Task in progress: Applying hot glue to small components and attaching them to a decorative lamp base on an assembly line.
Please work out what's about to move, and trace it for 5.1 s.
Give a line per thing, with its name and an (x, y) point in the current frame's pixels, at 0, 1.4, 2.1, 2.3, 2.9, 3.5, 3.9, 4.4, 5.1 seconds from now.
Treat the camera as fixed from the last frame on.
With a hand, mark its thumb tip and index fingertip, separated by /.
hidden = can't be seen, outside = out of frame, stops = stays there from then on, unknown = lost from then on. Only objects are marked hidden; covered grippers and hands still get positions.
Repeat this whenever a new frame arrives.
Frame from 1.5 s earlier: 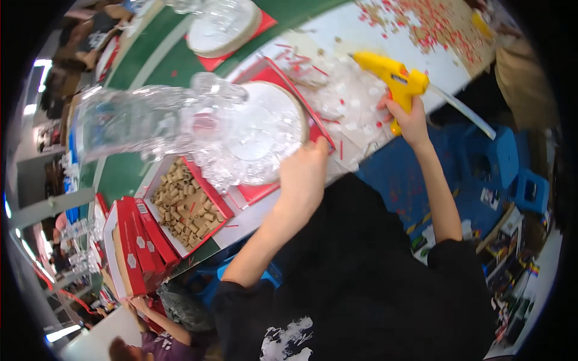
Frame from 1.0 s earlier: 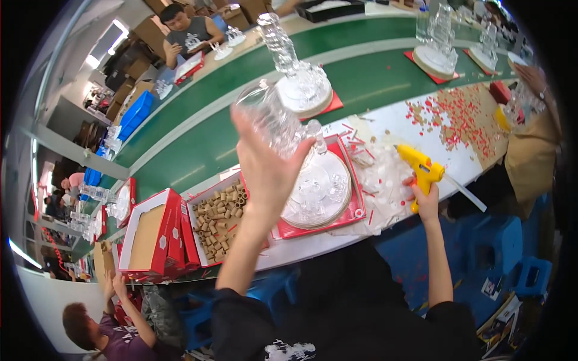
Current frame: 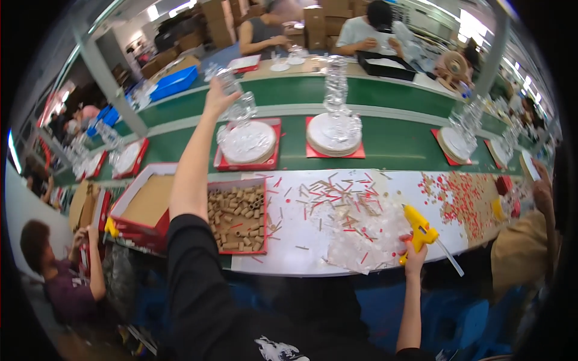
yellow hot glue gun: (420, 227) (423, 226) (428, 231) (427, 234) (359, 221) (360, 220) (362, 221) (375, 217) (399, 208)
clear crystal lamp on round white base: (244, 128) (232, 138) stops
red box tray with brown cardboard lining: (147, 199) (150, 103) (343, 219) (347, 230) (344, 236) stops
left hand: (240, 93)/(220, 75) (136, 169)/(134, 158) (292, 218)/(297, 219) (305, 239)/(309, 239) (307, 241)/(315, 241) (307, 243)/(315, 242) unknown
right hand: (407, 241)/(411, 233) (410, 237)/(413, 230) (415, 240)/(417, 234) (414, 246)/(418, 237) (351, 239)/(353, 237) (352, 234)/(356, 237) (353, 236)/(358, 238) (368, 231)/(367, 228) (392, 222)/(395, 230)

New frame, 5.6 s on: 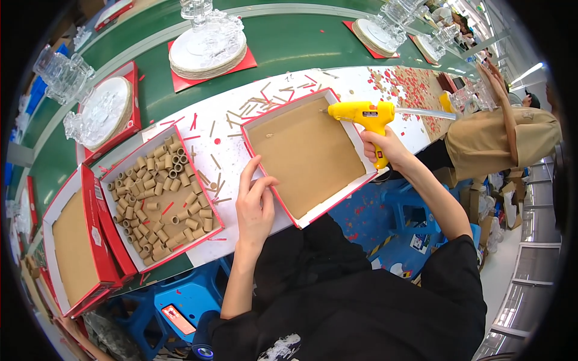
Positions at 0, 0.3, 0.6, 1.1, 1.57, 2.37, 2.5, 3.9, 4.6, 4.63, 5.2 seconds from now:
yellow hot glue gun: (367, 116) (369, 116) (373, 141) (365, 160) (368, 162) (381, 171) (377, 183) (382, 181) (392, 182) (392, 181) (395, 186)
red box tray with brown cardboard lining: (308, 157) (309, 157) (305, 157) (300, 157) (302, 150) (299, 147) (306, 149) (305, 156) (301, 168) (302, 168) (306, 163)
right hand: (362, 134)/(366, 139) (364, 134)/(364, 138) (368, 160)/(363, 158) (355, 183)/(356, 180) (353, 180)/(354, 175) (366, 197)/(355, 184) (367, 211)/(358, 201) (378, 210)/(367, 194) (388, 208)/(388, 206) (389, 207)/(389, 205) (379, 212)/(373, 202)

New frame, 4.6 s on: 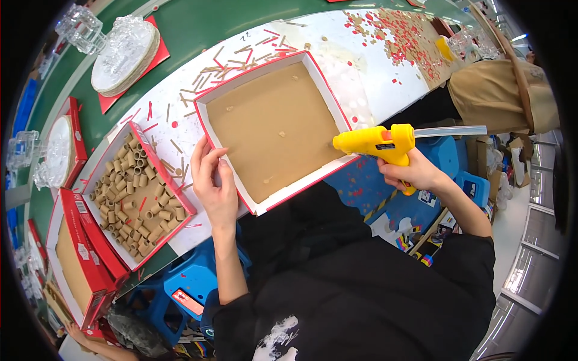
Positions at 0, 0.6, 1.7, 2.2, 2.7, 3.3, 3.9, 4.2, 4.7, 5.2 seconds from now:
yellow hot glue gun: (381, 144) (391, 148) (378, 68) stops
clear crystal lamp on round white base: (116, 50) (116, 50) (116, 50) (83, 68) (112, 93) (199, 81) (209, 91) (224, 86) (220, 90) (211, 92)
red box tray with brown cardboard lining: (275, 132) (277, 126) (256, 120) stops
left hand: (223, 163)/(226, 150) (225, 160)/(223, 152) (189, 186)/(153, 149) (65, 56)/(64, 71) unknown
right hand: (384, 172)/(385, 169) (373, 178)/(366, 164) (385, 79)/(388, 96) (388, 74)/(380, 87) (393, 73)/(385, 84) (392, 74)/(384, 86) (393, 76)/(386, 88) (397, 76)/(389, 88) (264, 56)/(258, 54) (235, 79)/(228, 74)

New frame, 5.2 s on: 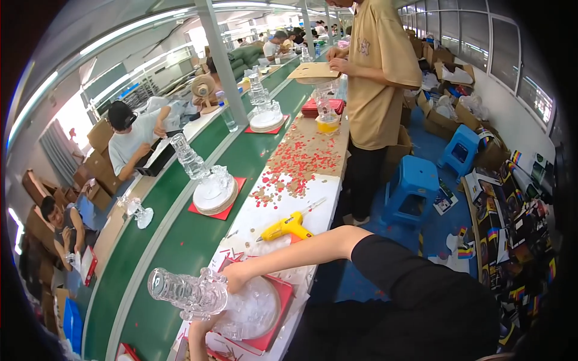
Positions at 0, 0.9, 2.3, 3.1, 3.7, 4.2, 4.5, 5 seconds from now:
yellow hot glue gun: (288, 227) (288, 227) (288, 227) (288, 227) (288, 227) (290, 225) (287, 229) (305, 224)
clear crystal lamp on round white base: (226, 302) (226, 302) (236, 292) (285, 332) (228, 302) (206, 299) stops
red box tray with brown cardboard lining: (253, 309) (250, 306) (249, 302) outside (240, 317) (237, 305) stops
left hand: (226, 312)/(219, 300) (254, 357)/(245, 350) (280, 342)/(270, 328) outside outside outside outside outside
right hand: (231, 290)/(226, 288) (285, 297)/(285, 291) (216, 313)/(184, 286) (289, 273)/(254, 248) (204, 296)/(186, 266) (293, 230)/(298, 220) (292, 239)/(308, 230) (311, 249)/(296, 236)

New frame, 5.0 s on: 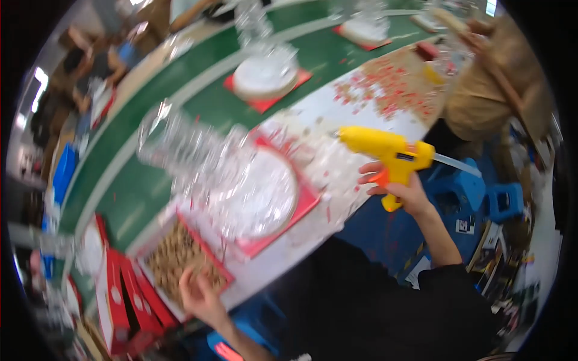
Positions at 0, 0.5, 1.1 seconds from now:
yellow hot glue gun: (393, 153) (353, 234) (354, 234)
left hand: (200, 276)/(194, 269) (257, 269)/(247, 256) (263, 268)/(254, 255)
right hand: (386, 185)/(371, 158) (357, 264)/(342, 256) (356, 265)/(347, 261)

